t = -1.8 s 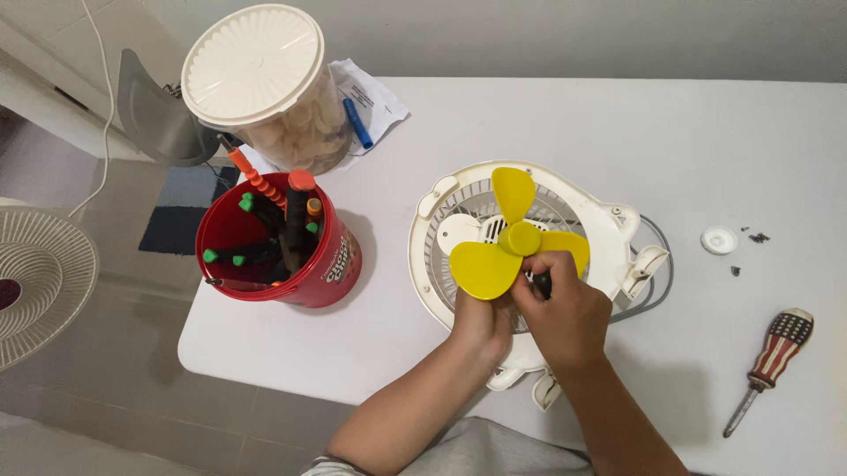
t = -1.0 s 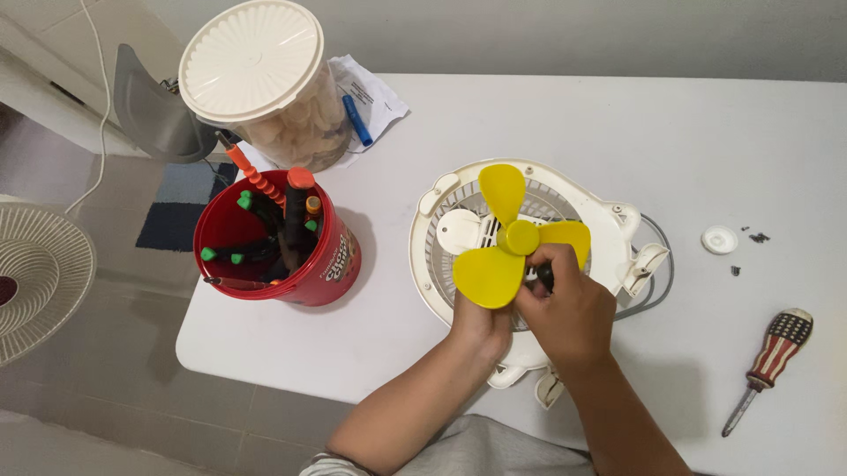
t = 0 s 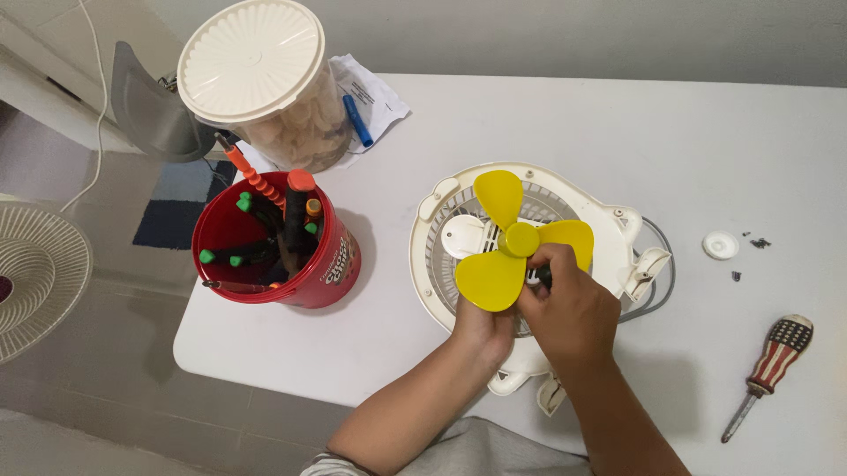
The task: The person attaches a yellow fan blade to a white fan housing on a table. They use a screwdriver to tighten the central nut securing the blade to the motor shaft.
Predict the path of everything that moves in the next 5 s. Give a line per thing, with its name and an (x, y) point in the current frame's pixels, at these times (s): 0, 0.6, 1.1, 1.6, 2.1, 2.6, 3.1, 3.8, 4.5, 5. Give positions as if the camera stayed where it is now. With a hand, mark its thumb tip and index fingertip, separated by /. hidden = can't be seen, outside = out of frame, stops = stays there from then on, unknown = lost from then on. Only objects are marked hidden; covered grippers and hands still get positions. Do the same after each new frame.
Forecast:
white fan with yellow blade: (520, 247) (519, 249) (518, 247) (498, 248) (469, 265) (483, 256) (499, 267) (517, 272) (507, 270) (503, 276)
black-handled screwdriver: (543, 275) (544, 274) (538, 277) (664, 277) (791, 249) (817, 248) (572, 286) (574, 284) (567, 280) (562, 284)
long silver screw: hidden hidden hidden (602, 256) (750, 268) (758, 274) (768, 281) stops
left hand: (499, 262)/(510, 256) (497, 264)/(508, 258) (496, 262)/(508, 258) (482, 261)/(485, 253) (445, 257)/(462, 243) (463, 242)/(477, 232) (468, 247)/(484, 243) (483, 258)/(496, 247) (469, 264)/(490, 248) (490, 291)/(501, 268)
right hand: (513, 277)/(540, 260) (515, 276)/(541, 257) (516, 274)/(538, 262) (621, 259)/(656, 252) (763, 261)/(791, 242) (770, 238)/(804, 232) (542, 285)/(533, 268) (546, 284)/(539, 270) (541, 280)/(532, 272) (536, 283)/(529, 276)

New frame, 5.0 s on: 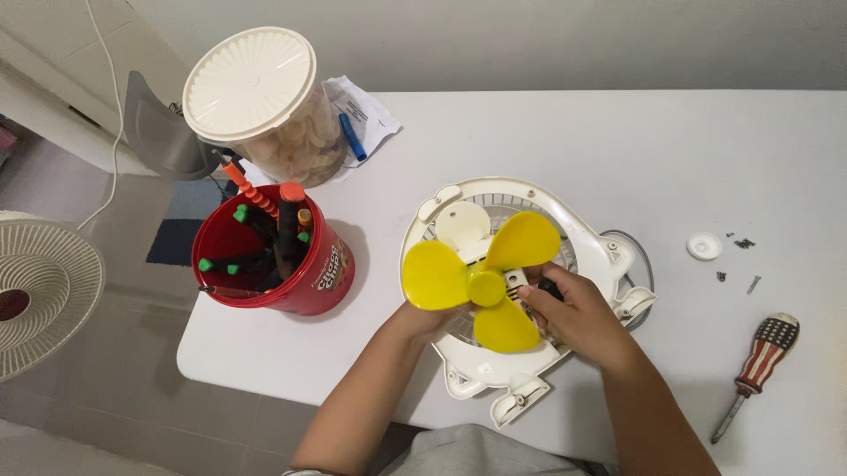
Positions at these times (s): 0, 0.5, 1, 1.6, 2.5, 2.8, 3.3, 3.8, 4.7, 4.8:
black-handled screwdriver: (549, 291) (544, 297) (539, 292) (630, 286) (522, 324) (516, 308) (512, 301) (510, 302) (511, 293) (511, 294)
left hand: (480, 299)/(491, 276) (489, 312)/(492, 275) (440, 259)/(481, 253) (438, 245)/(477, 250) (453, 250)/(486, 251) (453, 250)/(489, 253) (451, 247)/(485, 249) stops
right hand: (524, 291)/(518, 284) (517, 292)/(519, 290) (519, 285)/(517, 288) (585, 267)/(600, 253) (491, 333)/(526, 311) (493, 322)/(532, 309) (493, 326)/(503, 319) (499, 323)/(500, 322) (500, 308)/(510, 305) (509, 308)/(520, 305)

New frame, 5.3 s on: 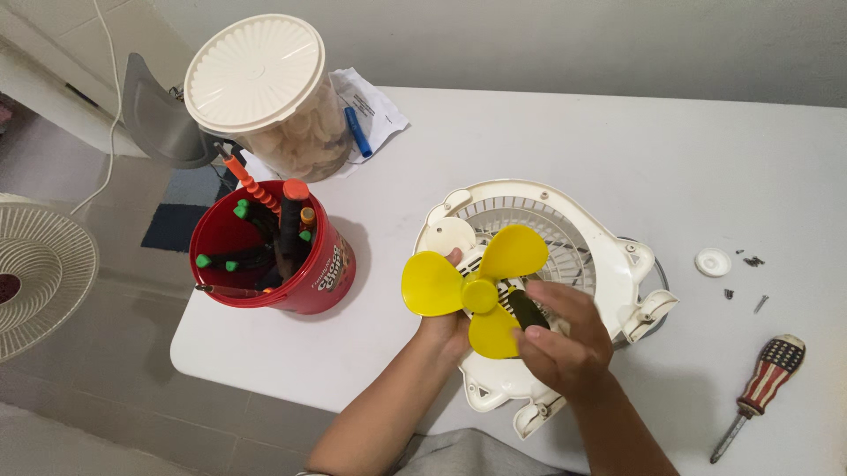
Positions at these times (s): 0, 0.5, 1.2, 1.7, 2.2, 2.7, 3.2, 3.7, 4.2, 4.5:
right hand: (510, 326)/(539, 327) (517, 322)/(548, 329) (518, 333)/(551, 337) (513, 330)/(546, 337) (521, 335)/(541, 337) (509, 330)/(545, 330) (508, 324)/(537, 317) (519, 317)/(541, 314) (519, 311)/(543, 309) (518, 310)/(553, 308)

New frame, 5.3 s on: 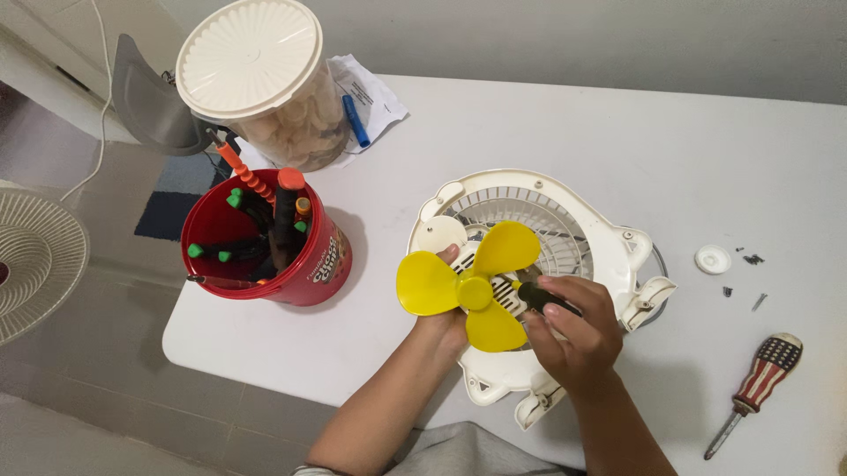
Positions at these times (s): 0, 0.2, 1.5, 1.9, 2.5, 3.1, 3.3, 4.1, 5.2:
white fan with yellow blade: (483, 287) (483, 287) (486, 287) (486, 287) (492, 288) (496, 286) (497, 286) (495, 282) (510, 284)
black-handled screwdriver: (539, 297) (536, 304) (550, 310) (555, 324) (557, 257) (549, 267) (551, 264) (552, 260) (580, 269)
left hand: (454, 249)/(486, 248) (454, 247)/(486, 247) (453, 248)/(482, 248) (453, 248)/(481, 246) (466, 246)/(495, 248) (466, 244)/(495, 248) (466, 246)/(494, 249) (462, 244)/(495, 248) (418, 261)/(400, 216)
right hand: (523, 309)/(557, 310) (519, 310)/(552, 309) (522, 303)/(567, 304) (528, 314)/(578, 317) (521, 293)/(531, 265) (517, 279)/(509, 266) (518, 279)/(509, 268) (517, 282)/(506, 267) (536, 273)/(524, 253)

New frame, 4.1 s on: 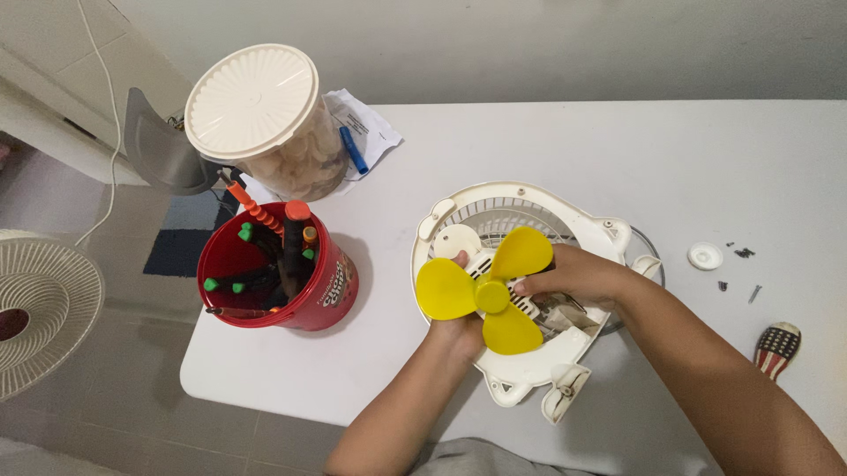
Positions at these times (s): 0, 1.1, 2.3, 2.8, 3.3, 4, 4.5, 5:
white fan with yellow blade: (498, 290) (512, 290) (515, 300) stops
black-handled screwdriver: (551, 264) (578, 272) (555, 250) (553, 243) (568, 244) (561, 239) (641, 228) (575, 294)
left hand: (463, 255)/(496, 257) (421, 271)/(402, 230) (512, 279)/(522, 265) (507, 276)/(520, 263) (508, 273)/(517, 264) stops
right hand: (518, 288)/(507, 274) (536, 278)/(523, 260) (539, 290)/(527, 272) (538, 283)/(529, 263) (538, 276)/(538, 258) (532, 266)/(532, 263) (631, 241)/(664, 188) (562, 305)/(601, 283)

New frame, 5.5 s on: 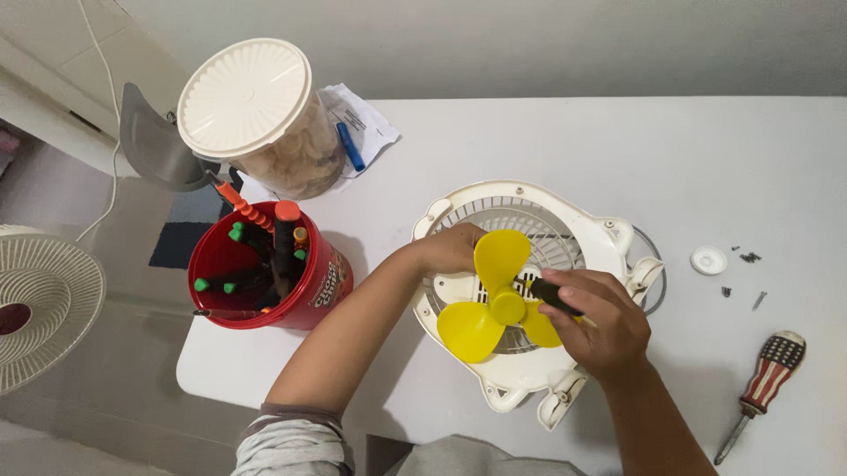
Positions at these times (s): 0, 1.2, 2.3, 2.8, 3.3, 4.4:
black-handled screwdriver: (551, 295) (529, 289) (536, 287) (538, 287) (546, 290) (551, 293)
right hand: (539, 302)/(571, 289) (522, 302)/(546, 290) (540, 298)/(554, 292) (533, 296)/(553, 290) (546, 301)/(566, 291) (546, 303)/(570, 291)

